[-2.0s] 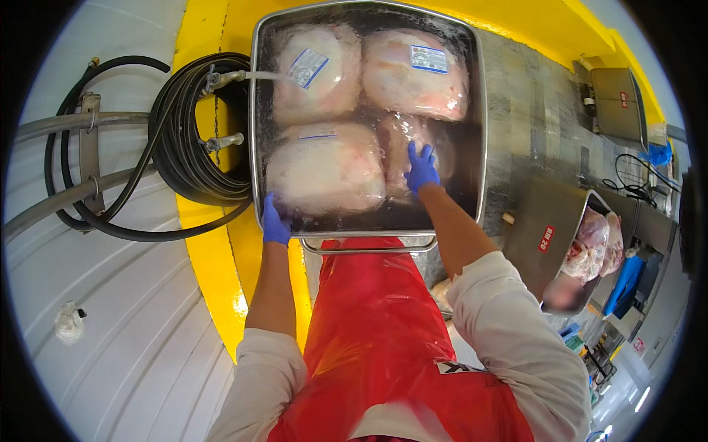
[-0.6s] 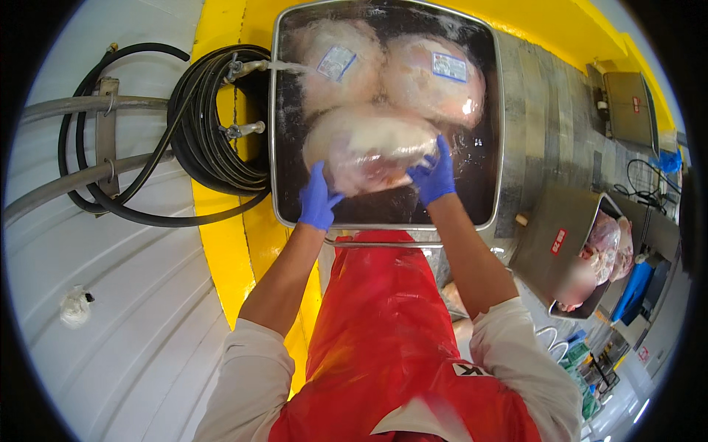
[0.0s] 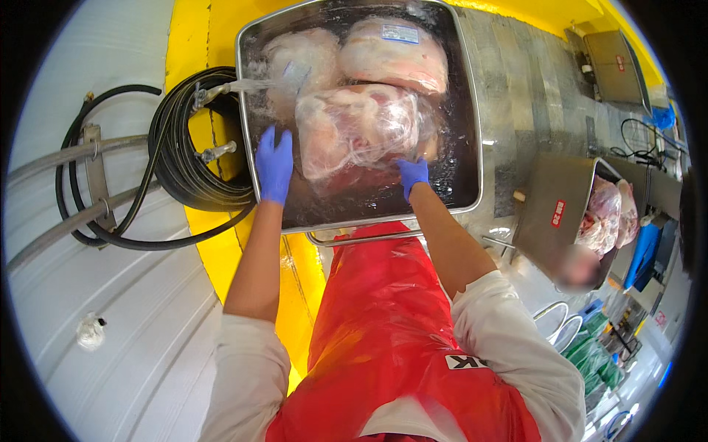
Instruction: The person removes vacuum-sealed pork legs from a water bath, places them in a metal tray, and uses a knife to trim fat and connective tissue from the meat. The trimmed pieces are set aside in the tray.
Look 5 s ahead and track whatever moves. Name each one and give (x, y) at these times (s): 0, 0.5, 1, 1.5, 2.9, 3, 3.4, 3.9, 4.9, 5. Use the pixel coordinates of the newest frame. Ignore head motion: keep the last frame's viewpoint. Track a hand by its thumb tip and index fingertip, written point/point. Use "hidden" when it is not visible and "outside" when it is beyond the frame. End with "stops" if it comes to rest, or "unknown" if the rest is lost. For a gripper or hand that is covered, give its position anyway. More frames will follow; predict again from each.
large pork leg: (358, 135) (358, 146) (375, 144) (389, 141) (378, 144) (377, 146) (355, 154) stops
clear plastic wrap: (358, 129) (355, 138) (388, 126) (383, 115) (365, 128) (363, 126) (344, 125) (303, 114) (266, 136) (268, 135)
left hand: (287, 134)/(271, 127) (346, 191)/(323, 187) (367, 175)/(354, 155) (395, 120)/(389, 120) (334, 143)/(334, 154) (330, 145)/(329, 156) (298, 111)/(292, 133) (231, 76)/(219, 95) (131, 121)/(123, 156) (130, 114)/(120, 146)
right hand: (395, 157)/(411, 152) (403, 108)/(414, 104) (452, 85)/(450, 90) (394, 89)/(388, 97) (399, 170)/(411, 156) (389, 179)/(422, 153) (389, 163)/(408, 140) (361, 180)/(365, 148) (397, 145)/(404, 144) (397, 168)/(401, 166)

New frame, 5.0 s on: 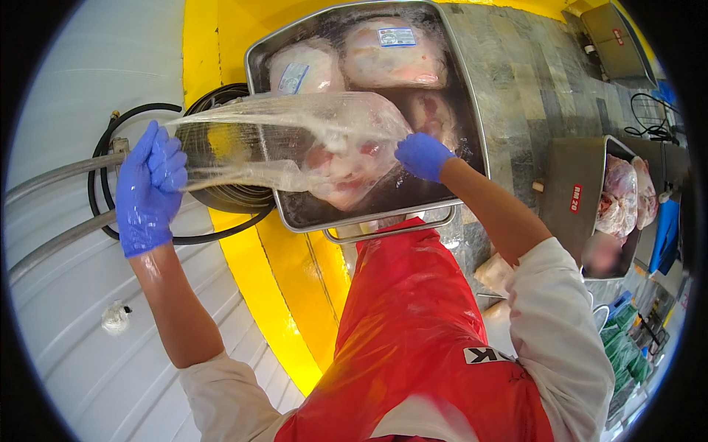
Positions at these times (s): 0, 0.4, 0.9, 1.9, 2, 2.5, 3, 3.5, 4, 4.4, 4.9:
large pork leg: (354, 149) (355, 153) (356, 150) (375, 141) (373, 139) (377, 153) (368, 162) (364, 160) (361, 162) stops
clear plastic wrap: (277, 138) (289, 135) (281, 133) (365, 191) (351, 189) (341, 209) (349, 235) (354, 218) (353, 228) (342, 243) (345, 248)
left hand: (157, 123)/(149, 147) (168, 114)/(164, 138) (171, 105)/(169, 123) (327, 146)/(321, 150) (311, 142)/(307, 144) (271, 193)/(280, 190) (331, 261)/(331, 267) (333, 165)/(306, 168) (311, 220)/(317, 230) (309, 233)/(313, 238) (368, 242)/(360, 232)
right hand: (404, 162)/(407, 160) (415, 120)/(415, 118) (382, 159)/(388, 145) (401, 285)/(402, 283) (399, 284)/(400, 282) (451, 259)/(452, 258) (384, 244)/(380, 223) (374, 245)/(370, 238) (384, 243)/(383, 237) (370, 265)/(367, 258) (333, 247)/(332, 240)

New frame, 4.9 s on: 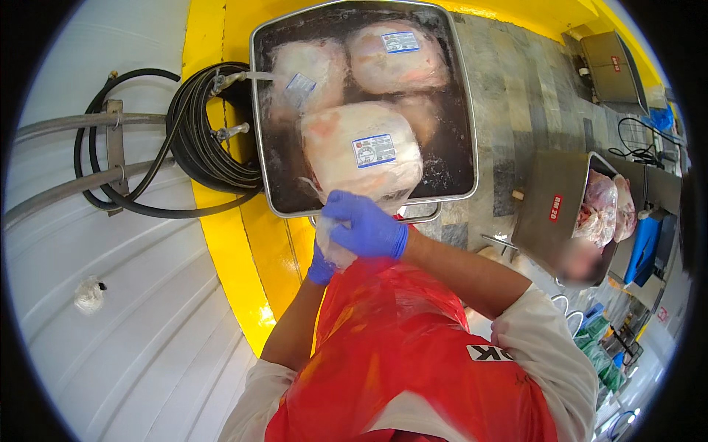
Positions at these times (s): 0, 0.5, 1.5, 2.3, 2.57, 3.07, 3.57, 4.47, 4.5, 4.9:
large pork leg: (361, 152) (356, 161) (348, 156) (328, 163) (327, 163) (326, 165) (335, 165) (349, 157) (351, 152) (349, 146)
clear plastic wrap: (337, 232) (347, 225) (257, 243) (319, 227) (322, 228) (325, 232) (346, 227) (352, 227) (353, 221) (360, 195)
small plastic-wrapped pork piece: (418, 122) (418, 122) (418, 122) (411, 124) (414, 128) (431, 140) stops
left hand: (359, 229)/(352, 217) (339, 239)/(342, 236) (187, 279)/(176, 269) (330, 258)/(321, 257) (335, 265)/(326, 262) (341, 273)/(333, 270) (351, 251)/(342, 248) (338, 243)/(338, 234) (342, 240)/(344, 231) (350, 202)/(344, 199)
right hand: (329, 228)/(327, 222) (377, 172)/(374, 164) (316, 233)/(337, 243) (394, 168)/(406, 160) (407, 167)/(420, 162) (338, 175)/(340, 165) (459, 170)/(463, 168) (381, 250)/(384, 254) (381, 249)/(384, 255) (377, 221)/(368, 179)

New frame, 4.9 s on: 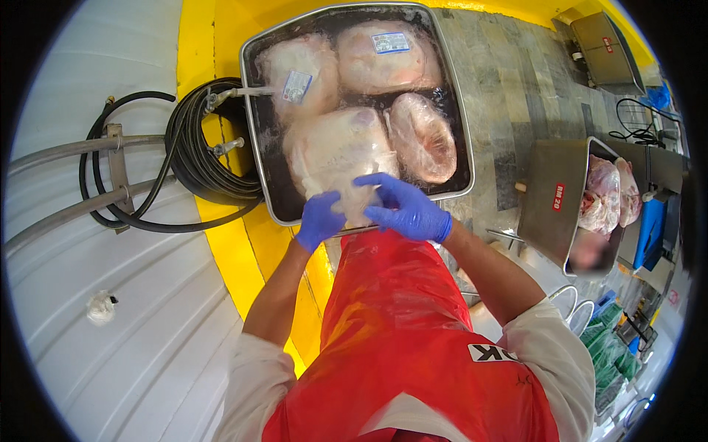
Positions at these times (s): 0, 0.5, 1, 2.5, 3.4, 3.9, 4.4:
large pork leg: (340, 152) (332, 154) (341, 158) (329, 162) (335, 166) (341, 163) (334, 154)
clear plastic wrap: (354, 199) (341, 204) (318, 176) (339, 190) (328, 233) (335, 229) (302, 190)
left hand: (347, 207)/(341, 204) (332, 222)/(332, 210) (346, 206)/(339, 183) (345, 217)/(335, 196) (294, 243)/(284, 233) (314, 221)/(321, 220) (265, 211)/(279, 203)
right hand: (369, 224)/(359, 184) (363, 211)/(369, 208) (327, 173)/(334, 190) (330, 169)/(319, 134) (425, 227)/(426, 223) (396, 233)/(393, 226) (437, 139)/(432, 135)

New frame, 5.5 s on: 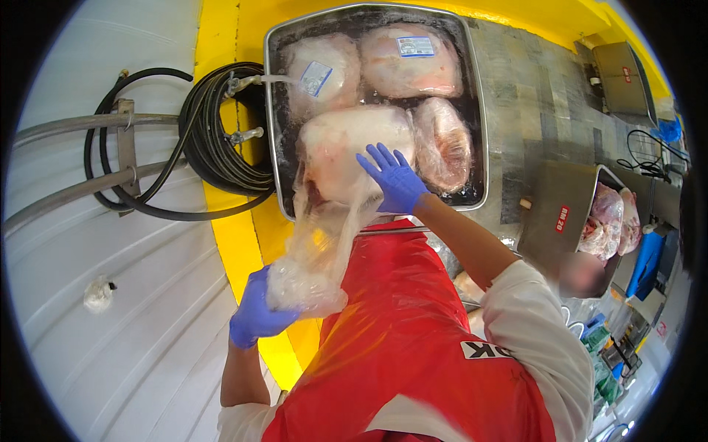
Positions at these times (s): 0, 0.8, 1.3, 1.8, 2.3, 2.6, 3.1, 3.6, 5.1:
large pork leg: (354, 152) (364, 178) (344, 169) (348, 161) (351, 153) (351, 147) (359, 148) stops
clear plastic wrap: (313, 260) (355, 242) (315, 248) (316, 188) (328, 167) (331, 163) (337, 201) (353, 187) (403, 187)
left hand: (297, 307)/(289, 277) (374, 256)/(371, 230) (320, 269)/(306, 236) (305, 198)/(296, 172) (346, 195)/(339, 177) (328, 167)/(327, 166) (343, 196)/(343, 186) (334, 187)/(307, 169) (365, 198)/(355, 189)
right hand: (383, 194)/(366, 164) (345, 261)/(344, 243) (375, 229)/(375, 209) (334, 211)/(340, 198) (329, 157)/(326, 177) (360, 152)/(360, 155) (358, 197)/(352, 180) (397, 183)/(392, 181) (406, 172)/(400, 182)

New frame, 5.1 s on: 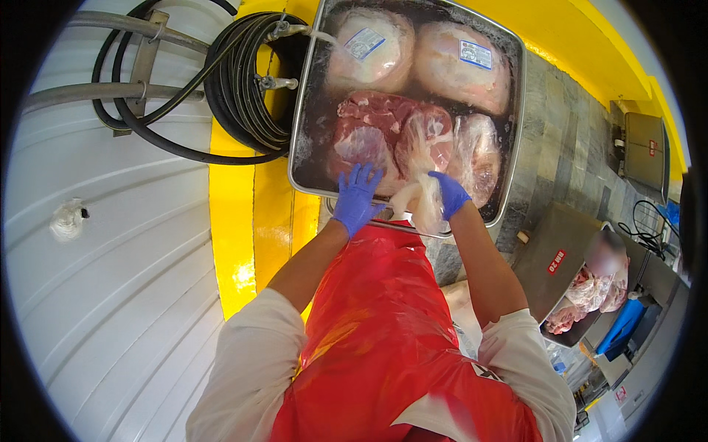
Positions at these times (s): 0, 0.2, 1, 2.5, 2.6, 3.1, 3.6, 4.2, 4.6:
large pork leg: (387, 138) (389, 140) (394, 140) (377, 131) (372, 131) (364, 134) (380, 135) (386, 138) (388, 138)
clear plastic wrap: (421, 186) (425, 176) (400, 179) (340, 175) (328, 176) (329, 192) (344, 195) (369, 199) (353, 200)
left hand: (380, 186)/(374, 173) (392, 186)/(383, 181) (390, 172)/(406, 184) (339, 167)/(341, 171) (327, 168)/(330, 174) (332, 187)/(331, 190) (336, 176)/(336, 184) (368, 190)/(365, 188) (354, 185)/(355, 190)
right hand: (428, 171)/(420, 180) (436, 150)/(425, 155) (387, 201)/(386, 196) (351, 184)/(363, 168) (368, 167)/(393, 153) (382, 196)/(385, 195) (405, 222)/(406, 224) (445, 197)/(443, 195) (410, 205)/(425, 199)

